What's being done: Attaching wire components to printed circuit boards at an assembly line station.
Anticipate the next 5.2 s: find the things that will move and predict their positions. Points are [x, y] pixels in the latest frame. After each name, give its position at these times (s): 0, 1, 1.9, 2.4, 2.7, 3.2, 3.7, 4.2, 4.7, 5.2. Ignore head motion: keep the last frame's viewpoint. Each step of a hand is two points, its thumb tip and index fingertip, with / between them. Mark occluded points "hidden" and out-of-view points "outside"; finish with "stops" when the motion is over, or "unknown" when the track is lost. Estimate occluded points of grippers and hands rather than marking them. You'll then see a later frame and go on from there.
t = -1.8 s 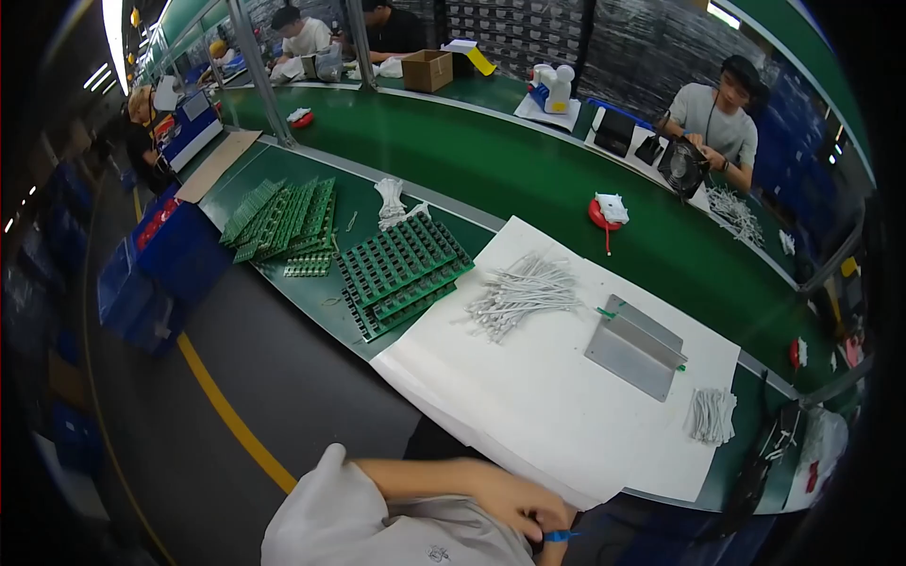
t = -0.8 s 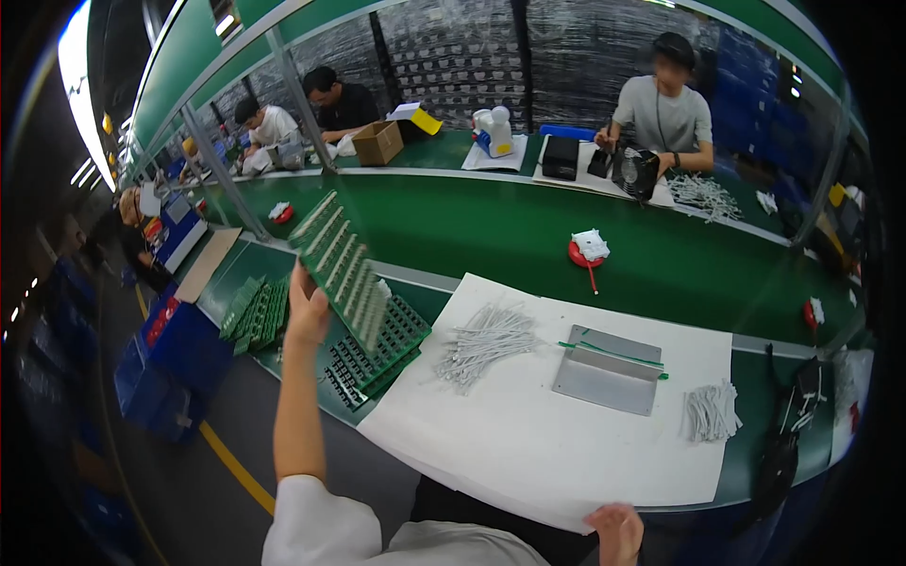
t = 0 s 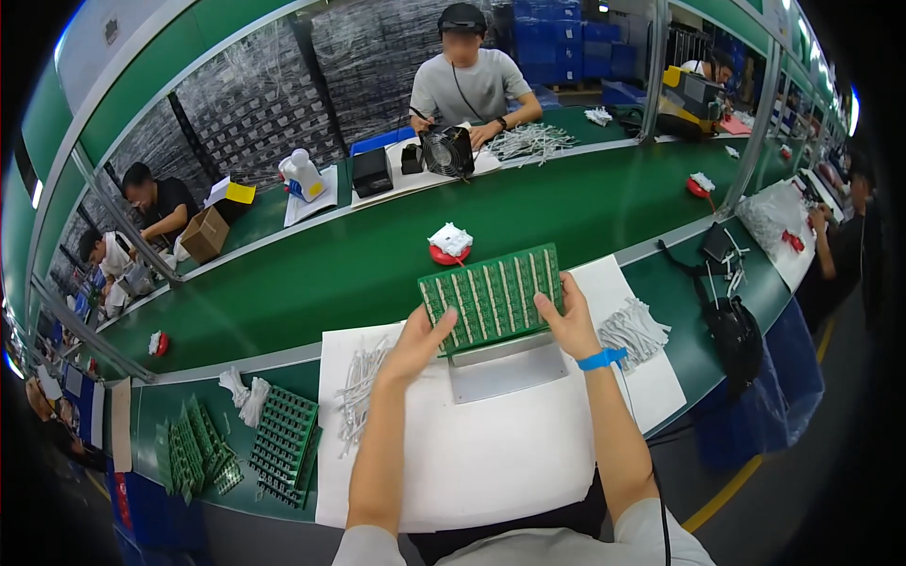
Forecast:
green circuit board panel: [493, 299] [499, 315] [492, 308] [492, 312] [491, 311] [482, 298] [435, 280] [504, 288] [511, 343] [493, 313]
left hand: [456, 314]/[453, 298] [471, 324]/[466, 321] [465, 314]/[466, 313] [457, 307]/[462, 314] [451, 306]/[459, 313] [446, 303]/[450, 303] [393, 298]/[402, 293] [502, 335]/[481, 316] [454, 312]/[465, 304] [462, 321]/[459, 313]
right hand: [538, 296]/[541, 282] [532, 316]/[546, 298] [530, 305]/[539, 294] [537, 302]/[534, 308] [528, 313]/[529, 301] [532, 313]/[534, 310] [535, 313]/[539, 302] [526, 322]/[522, 306] [568, 298]/[523, 306] [533, 312]/[536, 287]

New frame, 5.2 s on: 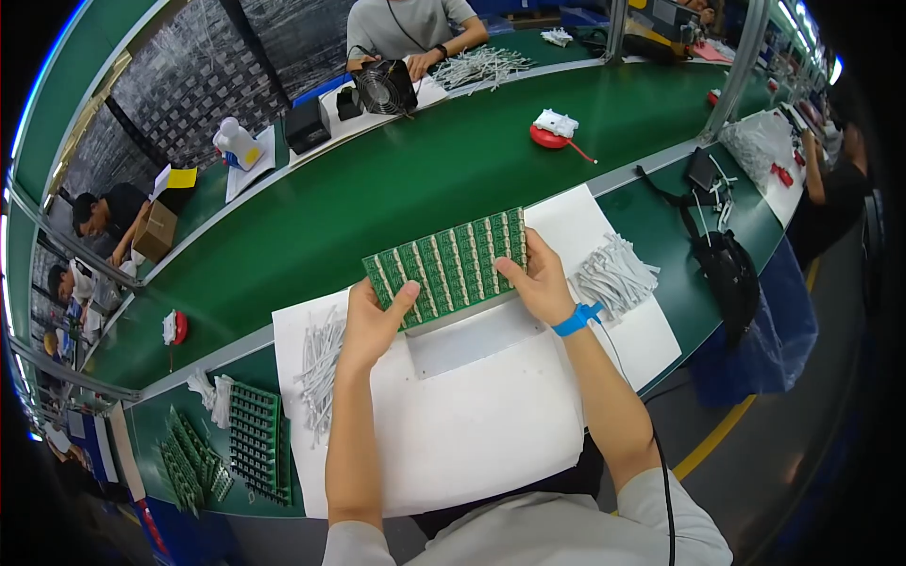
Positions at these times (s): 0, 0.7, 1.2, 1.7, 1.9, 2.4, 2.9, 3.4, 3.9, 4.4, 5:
green circuit board panel: [447, 269] [460, 272] [450, 272] [449, 266] [440, 260] [438, 252] [365, 234] [346, 230] [358, 237] [466, 382] [508, 380]
thin green board edge strip: hidden hidden hidden hidden [465, 301] [474, 290] [475, 272] [471, 281] hidden hidden hidden
left hand: [414, 281]/[411, 270] [423, 283]/[418, 277] [416, 284]/[413, 277] [407, 257]/[414, 261] [396, 252]/[404, 254] [391, 250]/[398, 248] [318, 252]/[337, 248] [296, 252]/[317, 243] [290, 263]/[314, 248] [396, 400]/[420, 385] [500, 423]/[463, 384]
right hand: [498, 261]/[499, 230] [506, 266]/[508, 234] [498, 267]/[498, 233] [499, 247]/[493, 246] [508, 245]/[501, 243] [510, 245]/[516, 266] [518, 242]/[521, 250] [534, 248]/[542, 256] [521, 262]/[525, 259] [523, 366]/[519, 351] [612, 273]/[629, 261]

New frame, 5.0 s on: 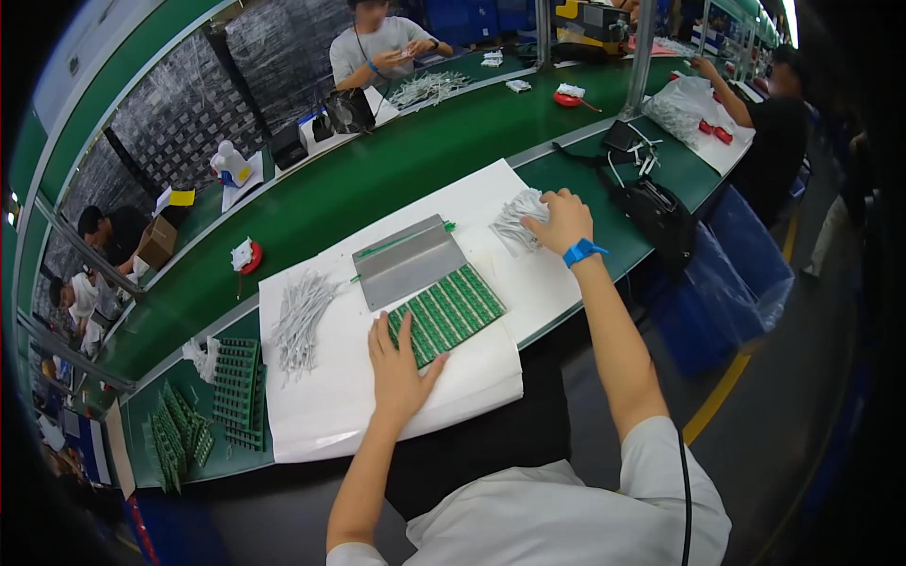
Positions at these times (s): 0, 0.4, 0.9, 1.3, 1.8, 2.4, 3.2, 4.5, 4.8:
bunch of white wires: hidden [520, 220] [530, 218] [535, 210] [519, 179] [443, 267] [407, 266] [412, 267] [423, 270]
left hand: [443, 357]/[404, 317] [457, 365]/[418, 316] [447, 260]/[442, 228] [441, 266]/[436, 240] [454, 232]/[468, 230] [438, 244]/[454, 245] [423, 237]/[425, 264] [416, 234]/[428, 242] [434, 241]/[447, 241]
right hand: [527, 220]/[542, 210] [525, 223]/[538, 216] [529, 226]/[542, 218] [536, 207]/[550, 202] [507, 190]/[525, 197] [441, 263]/[450, 235] [467, 255]/[434, 249] [514, 258]/[519, 258] [511, 260]/[519, 259]

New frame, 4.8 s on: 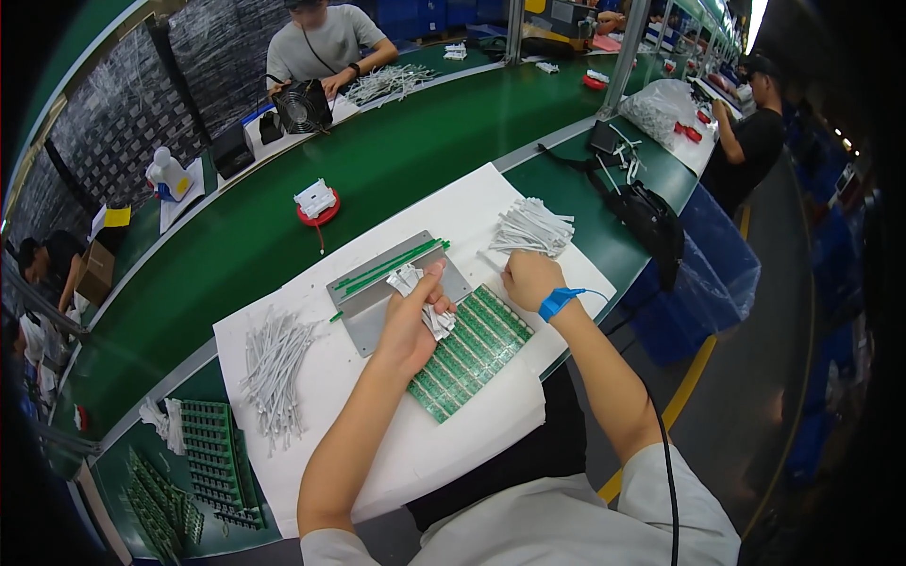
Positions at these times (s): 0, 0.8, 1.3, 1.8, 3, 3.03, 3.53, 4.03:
small bunch of white wires: hidden hidden hidden hidden [541, 203] [541, 204] [460, 257] hidden
left hand: [436, 267]/[445, 263] [391, 261]/[414, 288] [411, 260]/[421, 288] [417, 263]/[424, 287] [431, 264]/[433, 286] [432, 264]/[434, 286] [442, 264]/[452, 270] [402, 259]/[423, 289]
right hand: [507, 276]/[515, 274] [540, 225]/[555, 212] [537, 220]/[552, 212] [532, 221]/[544, 202] [539, 212]/[550, 204] [540, 211]/[550, 204] [468, 274]/[469, 260] [520, 228]/[528, 217]

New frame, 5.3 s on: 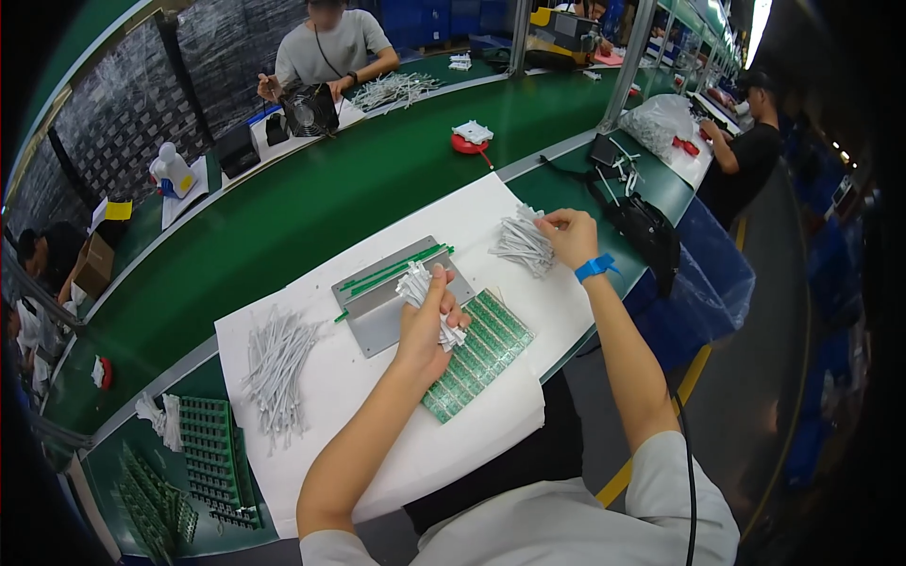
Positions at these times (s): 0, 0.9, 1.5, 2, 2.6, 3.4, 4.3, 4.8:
bunch of white wires: [430, 304] [366, 308] [423, 430] [467, 419] [477, 424] [481, 425] [480, 426] [473, 425]
single white wire: [532, 216] [484, 274] [497, 280] [497, 272] [508, 270] stops
left hand: [436, 266]/[453, 277] [392, 298]/[397, 327] [428, 417]/[414, 410] [462, 409]/[453, 403] [469, 405]/[458, 404] [471, 405]/[465, 404] [476, 408]/[464, 407] [462, 411]/[456, 408]
right hand: [536, 222]/[546, 222] [492, 289]/[484, 285] [496, 287]/[495, 284] [498, 280]/[499, 273] [503, 280]/[508, 275] stops

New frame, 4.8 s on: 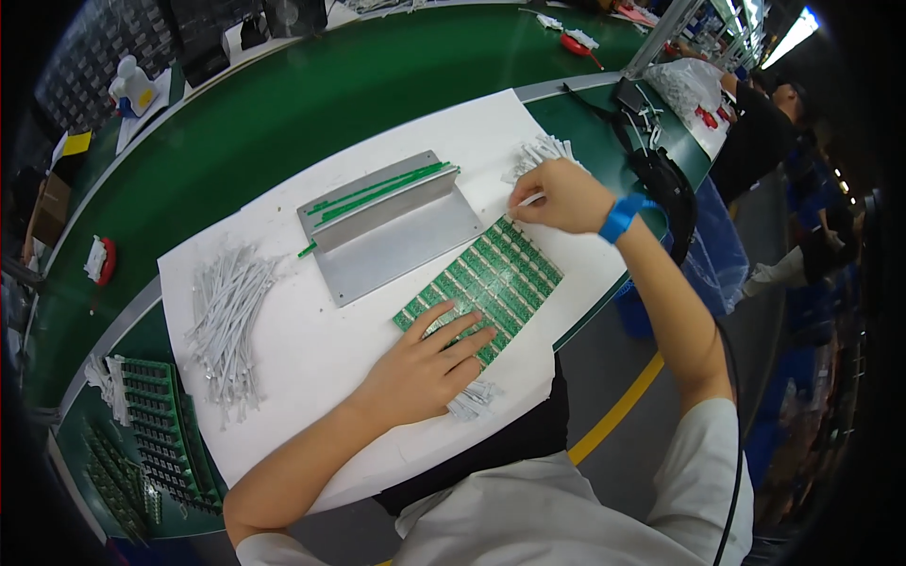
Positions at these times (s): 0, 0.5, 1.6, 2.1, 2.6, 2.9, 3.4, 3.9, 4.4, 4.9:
bunch of white wires: [470, 399] [479, 291] [491, 272] [373, 262] [351, 391] [349, 427] [364, 429] [373, 434] [374, 434] [375, 426]
left hand: [456, 379]/[452, 377] [456, 288]/[467, 267] [464, 271]/[482, 247] [461, 254]/[442, 256] [429, 372]/[380, 365] [420, 417]/[365, 403] [436, 428]/[375, 403] [462, 436]/[391, 414] [465, 429]/[397, 415] [448, 417]/[394, 404]
right hand: [518, 220]/[522, 207] [524, 240]/[531, 231] [520, 254]/[523, 245] [535, 251]/[540, 246] [550, 253]/[547, 254] [537, 257]/[538, 256] [500, 405]/[491, 370] [469, 431]/[453, 402] [476, 426]/[458, 398] [478, 400]/[453, 384]

